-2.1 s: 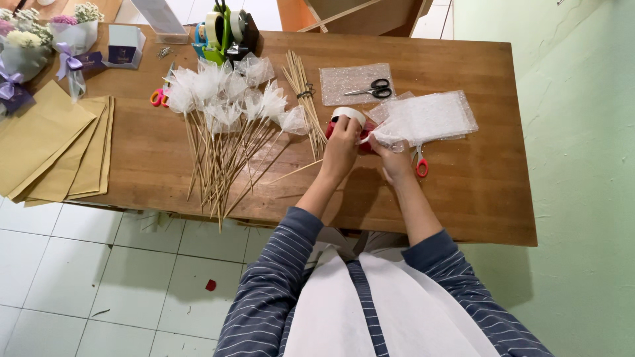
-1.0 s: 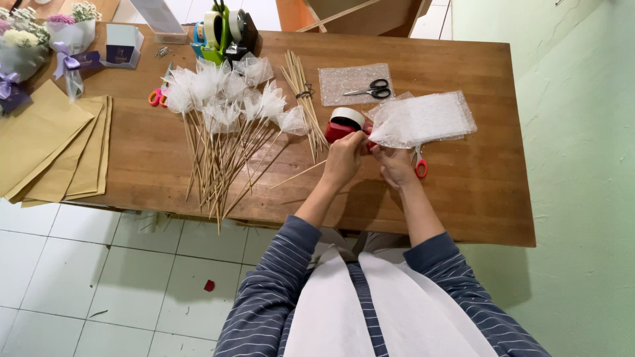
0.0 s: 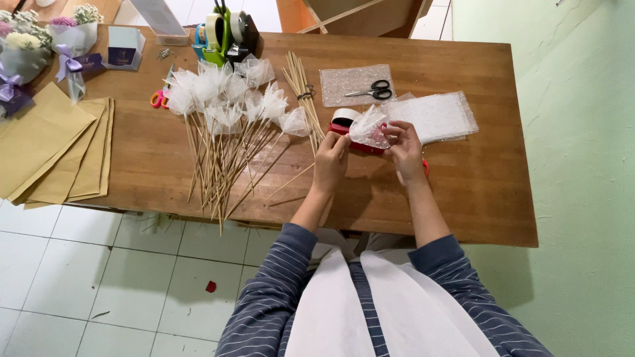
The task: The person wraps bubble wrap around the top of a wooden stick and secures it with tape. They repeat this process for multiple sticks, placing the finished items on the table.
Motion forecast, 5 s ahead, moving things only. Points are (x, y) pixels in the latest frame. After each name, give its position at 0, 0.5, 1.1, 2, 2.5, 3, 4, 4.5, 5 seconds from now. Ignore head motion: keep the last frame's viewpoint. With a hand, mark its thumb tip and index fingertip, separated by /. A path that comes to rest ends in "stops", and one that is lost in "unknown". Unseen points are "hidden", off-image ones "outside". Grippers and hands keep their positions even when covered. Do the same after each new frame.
wooden stick with bubble wrap top: (354, 134) (354, 133) (361, 146) (359, 147) (364, 132) (365, 128) (366, 122) (361, 122) (347, 115)
small bubble wrap sheet: hidden hidden (424, 116) (423, 117) (393, 121) (381, 113) (380, 105) (377, 112) (359, 108)
left hand: (348, 140)/(349, 142) (344, 142)/(351, 137) (356, 148)/(356, 146) (354, 150)/(350, 148) (366, 139)/(361, 142) (366, 133)/(369, 134) (363, 128)/(363, 126) (360, 126)/(363, 128) (346, 121)/(348, 124)
right hand: (383, 151)/(391, 122) (400, 123)/(393, 131) (375, 121)/(376, 124) (398, 138)/(402, 144) (399, 145)/(399, 148) (377, 136)/(384, 141) (372, 124)/(392, 125) (364, 124)/(391, 120) (382, 130)/(388, 129)

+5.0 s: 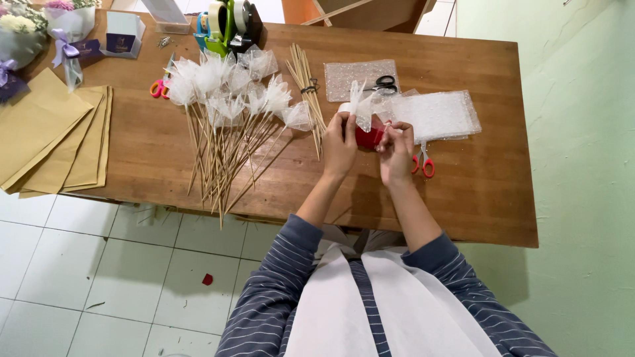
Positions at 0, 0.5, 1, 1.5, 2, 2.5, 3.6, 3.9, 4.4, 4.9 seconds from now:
wooden stick with bubble wrap top: (354, 111) (354, 116) (358, 114) (356, 112) (354, 110) (350, 111) (344, 104) (365, 116) (368, 122) (379, 128)
small bubble wrap sheet: (367, 104) (366, 106) (371, 107) (369, 106) (365, 103) (358, 100) (359, 92) (377, 108) (381, 113) (390, 118)
left hand: (353, 117)/(355, 120) (351, 120)/(357, 124) (359, 120)/(361, 126) (354, 119)/(358, 124) (354, 117)/(358, 122) (350, 116)/(355, 119) (342, 109)/(348, 111) (366, 120)/(366, 126) (367, 125)/(369, 129) (378, 135)/(373, 133)
right hand: (389, 127)/(395, 126) (368, 140)/(376, 145) (361, 139)/(370, 140) (358, 143)/(367, 142) (358, 145)/(366, 144) (364, 145)/(368, 143) (381, 133)/(382, 140) (360, 133)/(366, 133) (367, 127)/(374, 126) (373, 129)/(383, 130)

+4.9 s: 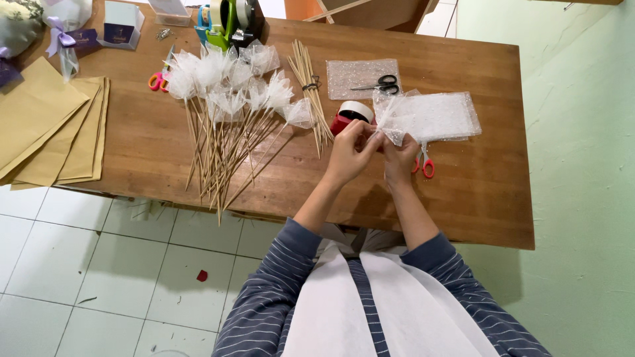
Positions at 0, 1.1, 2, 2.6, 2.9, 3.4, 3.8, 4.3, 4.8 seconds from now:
wooden stick with bubble wrap top: (381, 128) (372, 120) (389, 139) (389, 140) (388, 138) (390, 144) (382, 147) stops
small bubble wrap sheet: (393, 118) (388, 110) (409, 140) (410, 143) (409, 139) (412, 145) (407, 143) (405, 139) (402, 140)
left hand: (381, 135)/(376, 133) (369, 120)/(366, 128) (388, 138)/(381, 123) (388, 138)/(382, 141) (383, 139)/(383, 138) (390, 144)/(387, 142) (368, 143)/(369, 145) (380, 159)/(376, 154) (364, 132)/(358, 121)
right hand: (375, 128)/(385, 129) (405, 122)/(406, 123) (392, 131)/(400, 123) (393, 132)/(401, 124) (389, 131)/(399, 124) (398, 138)/(382, 133) (388, 131)/(393, 128) (381, 131)/(382, 131) (377, 134)/(378, 135)

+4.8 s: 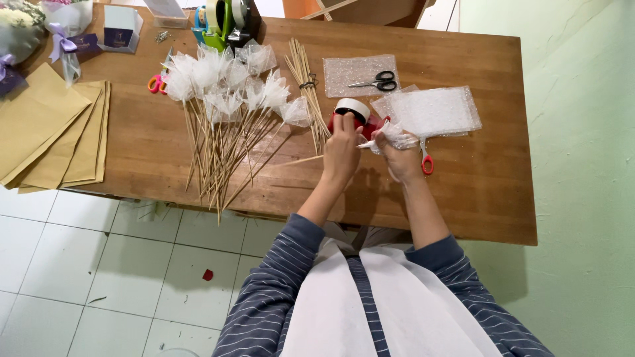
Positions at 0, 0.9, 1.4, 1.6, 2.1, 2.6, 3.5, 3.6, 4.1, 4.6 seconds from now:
wooden stick with bubble wrap top: (373, 145) (377, 142) (383, 143) (384, 141) (379, 135) (378, 138) (362, 133) (362, 133) (345, 133) (246, 95)
small bubble wrap sheet: (398, 137) (402, 136) (404, 133) (404, 131) (397, 127) (396, 131) (379, 120) (379, 122) (361, 123) (255, 80)
left hand: (360, 130)/(353, 119) (372, 138)/(374, 135) (376, 143)/(376, 142) (375, 144)/(378, 141) (366, 143)/(372, 140) (365, 145)/(372, 141) (354, 137)/(358, 136) (355, 138)/(359, 138) (337, 140)/(341, 137) (249, 105)/(245, 97)
right hand: (372, 131)/(373, 133) (377, 131)/(382, 132) (382, 124)/(399, 118) (386, 120)/(401, 114) (376, 135)/(383, 128) (374, 137)/(378, 133) (374, 142)/(397, 121) (375, 141)/(398, 123) (369, 156)/(373, 145) (363, 158)/(362, 154)

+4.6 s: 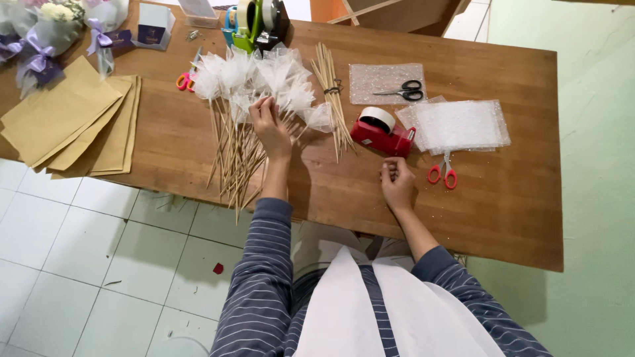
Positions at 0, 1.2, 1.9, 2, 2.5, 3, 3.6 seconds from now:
left hand: (276, 106)/(273, 98) (298, 145)/(292, 140) (373, 158)/(376, 141) (374, 158)/(378, 141) (377, 160)/(379, 144) stops
right hand: (386, 166)/(385, 162) (385, 159)/(385, 157) (382, 158)/(384, 155) (382, 157)/(385, 153) (384, 157)/(385, 153) (385, 156)/(387, 152) (414, 153)/(418, 154)

